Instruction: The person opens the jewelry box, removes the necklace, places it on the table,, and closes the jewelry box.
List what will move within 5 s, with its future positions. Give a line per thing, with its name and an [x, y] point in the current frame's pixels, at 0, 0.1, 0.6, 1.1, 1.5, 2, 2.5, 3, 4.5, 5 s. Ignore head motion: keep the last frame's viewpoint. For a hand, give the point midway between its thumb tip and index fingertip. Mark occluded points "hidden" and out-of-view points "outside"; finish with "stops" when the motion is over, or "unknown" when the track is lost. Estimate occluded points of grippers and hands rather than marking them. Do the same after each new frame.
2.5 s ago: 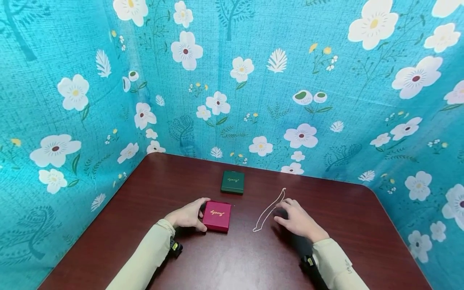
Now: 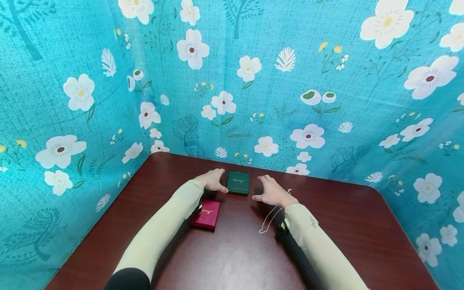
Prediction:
green jewelry box lid: [239, 181] [239, 181] [239, 181] [238, 181] [239, 181] [239, 181] [238, 183] [238, 186] [243, 191] [245, 192]
left hand: [230, 180] [230, 179] [236, 179] [235, 178] [237, 180] [237, 182] [236, 185] [236, 187] [240, 192] [243, 192]
right hand: [259, 187] [257, 186] [252, 181] [249, 180] [247, 181] [246, 182] [246, 185] [246, 190] [251, 193] [255, 194]

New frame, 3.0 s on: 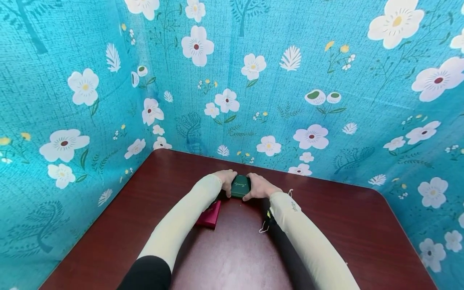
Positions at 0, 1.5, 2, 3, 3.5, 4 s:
green jewelry box lid: [240, 184] [244, 190] [247, 191] [246, 213] [247, 227] [251, 228]
left hand: [238, 186] [242, 191] [244, 191] [242, 214] [242, 228] [244, 226]
right hand: [248, 189] [253, 193] [257, 193] [257, 214] [257, 229] [261, 230]

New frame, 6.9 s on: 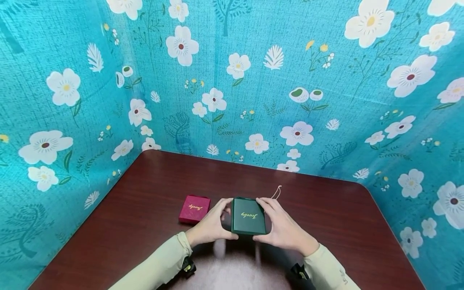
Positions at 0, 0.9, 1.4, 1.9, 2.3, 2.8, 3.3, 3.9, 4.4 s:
green jewelry box lid: [249, 216] [248, 213] [249, 212] [249, 211] [249, 211] [251, 210] [258, 209] [275, 213] [286, 217]
green jewelry box base: hidden hidden hidden hidden hidden [243, 224] [240, 221] [241, 227] [240, 233]
black necklace display pad: hidden hidden hidden hidden hidden hidden [235, 218] [241, 225] [240, 231]
silver pendant necklace: hidden hidden hidden hidden hidden hidden [238, 220] [239, 226] [238, 232]
left hand: [242, 217] [241, 215] [242, 214] [241, 215] [241, 216] [239, 217] [237, 219] [236, 225] [236, 232]
right hand: [258, 219] [256, 216] [258, 216] [258, 216] [258, 216] [260, 214] [268, 214] [285, 217] [296, 221]

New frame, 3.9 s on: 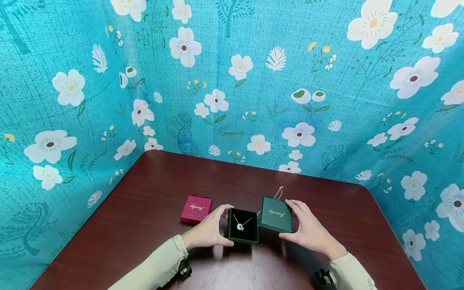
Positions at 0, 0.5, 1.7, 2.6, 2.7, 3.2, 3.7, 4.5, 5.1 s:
green jewelry box lid: [276, 213] [288, 218] [303, 221] [305, 226] [305, 226] stops
green jewelry box base: [243, 227] [241, 234] [238, 238] [237, 242] stops
black necklace display pad: [243, 226] [241, 231] [239, 236] [237, 240] [238, 239] [233, 239] stops
silver pendant necklace: [240, 226] [240, 233] [247, 237] [246, 241] [245, 241] [237, 239] stops
left hand: [238, 226] [238, 232] [234, 236] [233, 242] stops
right hand: [287, 218] [297, 222] [311, 225] [314, 229] [314, 228] [314, 228] [308, 225] [274, 217] [256, 224]

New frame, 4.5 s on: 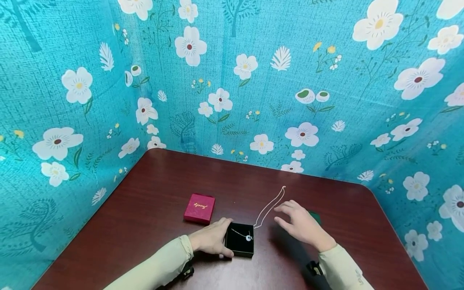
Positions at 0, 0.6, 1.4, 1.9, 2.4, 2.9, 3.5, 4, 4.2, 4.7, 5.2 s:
right hand: [278, 216] [260, 223] [249, 232] [250, 236] [249, 237] [247, 236] [247, 232] stops

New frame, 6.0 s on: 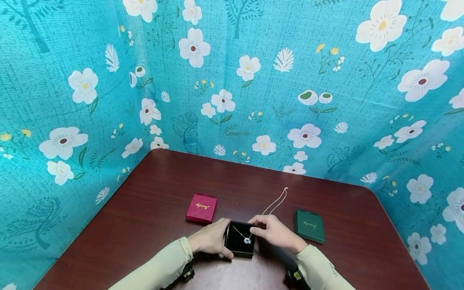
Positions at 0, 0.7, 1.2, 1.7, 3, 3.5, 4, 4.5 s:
black necklace display pad: [241, 237] [243, 231] [245, 228] [244, 227] [242, 224] stops
silver pendant necklace: [247, 240] [250, 234] [251, 230] [249, 229] [249, 227] [248, 225] [246, 222] [245, 221]
left hand: [237, 242] [238, 237] [239, 228] [237, 230] [241, 228] stops
right hand: [252, 228] [255, 221] [256, 218] [255, 217] [250, 227] [251, 227] [250, 224] [251, 223]

